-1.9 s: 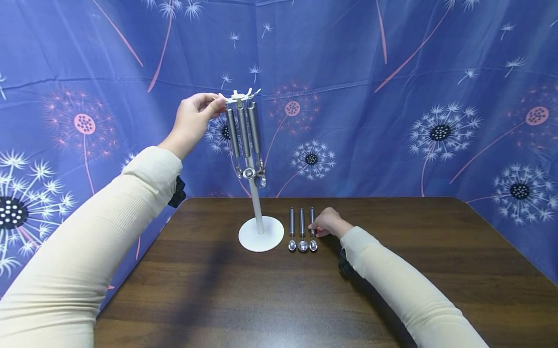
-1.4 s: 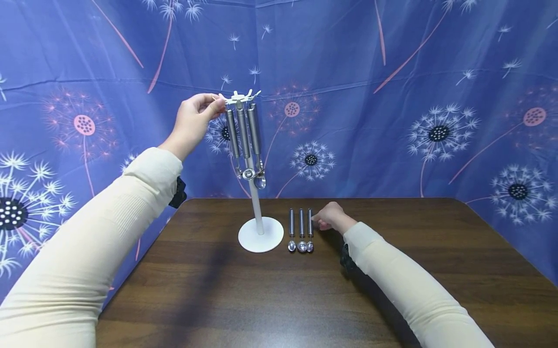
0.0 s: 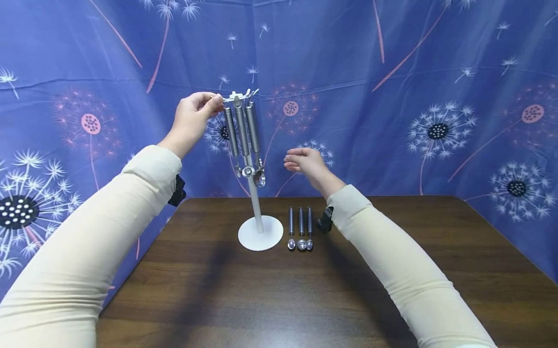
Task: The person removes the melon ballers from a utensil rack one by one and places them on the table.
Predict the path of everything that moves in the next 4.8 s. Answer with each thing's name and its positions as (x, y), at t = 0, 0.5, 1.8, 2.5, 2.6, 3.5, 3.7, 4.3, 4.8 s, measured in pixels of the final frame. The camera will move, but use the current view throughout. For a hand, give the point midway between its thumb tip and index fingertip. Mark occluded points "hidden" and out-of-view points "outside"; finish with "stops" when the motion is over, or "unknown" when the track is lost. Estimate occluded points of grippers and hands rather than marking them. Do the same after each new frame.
steel melon baller with round scoop: hidden hidden (265, 128) (286, 143) (287, 145) (301, 159) (303, 161) (309, 172) (315, 186)
right hand: (292, 154) (275, 141) (269, 132) (289, 147) (291, 149) (305, 163) (307, 165) (314, 175) (320, 190)

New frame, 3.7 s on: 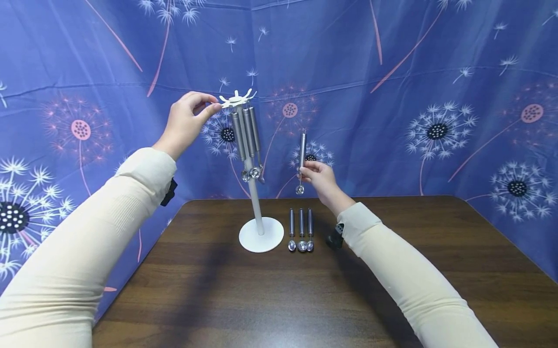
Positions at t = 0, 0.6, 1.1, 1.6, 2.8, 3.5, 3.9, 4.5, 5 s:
steel melon baller with round scoop: (302, 162) (308, 173) (313, 186) (315, 204) (319, 226) (318, 231) stops
right hand: (306, 166) (313, 176) (319, 191) (321, 207) (325, 230) (323, 232) (322, 232) (324, 219) (307, 192)

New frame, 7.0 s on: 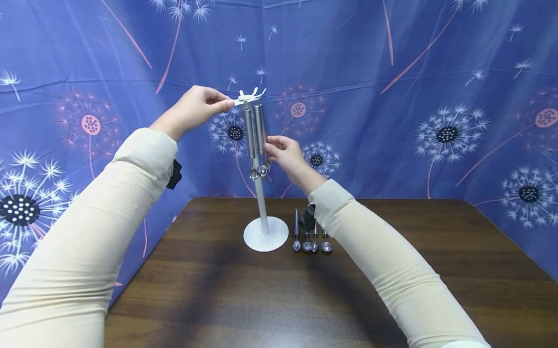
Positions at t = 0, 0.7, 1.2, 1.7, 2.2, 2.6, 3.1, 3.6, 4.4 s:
large steel melon baller: (264, 142) (274, 134) (289, 144) (304, 160) (321, 168) (327, 180) (335, 194) (338, 212) (338, 231)
right hand: (269, 141) (278, 135) (293, 144) (308, 158) (325, 166) (332, 178) (340, 192) (343, 209) (342, 230)

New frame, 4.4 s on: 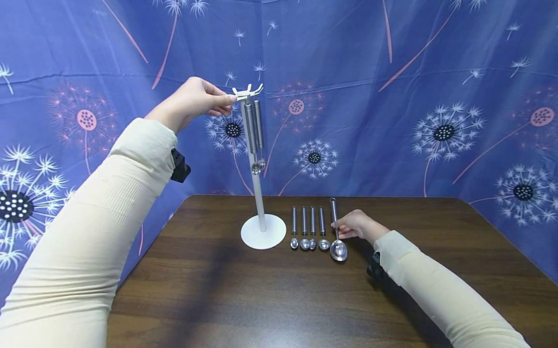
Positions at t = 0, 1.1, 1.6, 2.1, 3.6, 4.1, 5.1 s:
large steel melon baller: (336, 228) (334, 232) (333, 233) (334, 242) stops
right hand: (339, 228) (341, 229) (339, 211) (331, 201) (289, 154) (271, 138) (271, 132)

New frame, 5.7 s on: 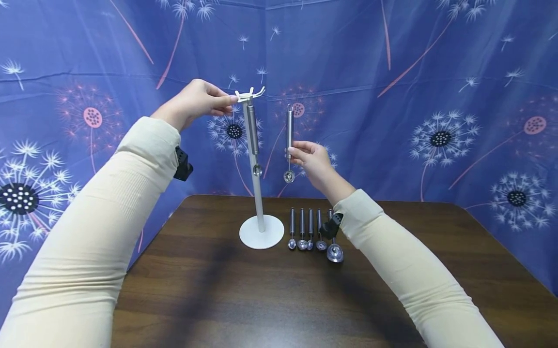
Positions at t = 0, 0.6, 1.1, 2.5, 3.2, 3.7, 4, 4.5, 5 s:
steel melon baller with round scoop: (289, 144) (303, 158) (314, 169) (343, 202) (347, 221) (345, 229) stops
right hand: (294, 145) (307, 159) (320, 169) (350, 204) (352, 224) (351, 230) stops

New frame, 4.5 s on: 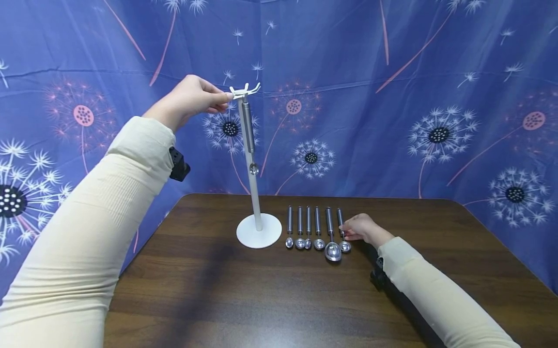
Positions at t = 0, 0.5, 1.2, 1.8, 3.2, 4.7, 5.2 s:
right hand: (347, 230) (348, 229) (349, 228) (347, 218) (312, 195) (257, 141) (252, 139)

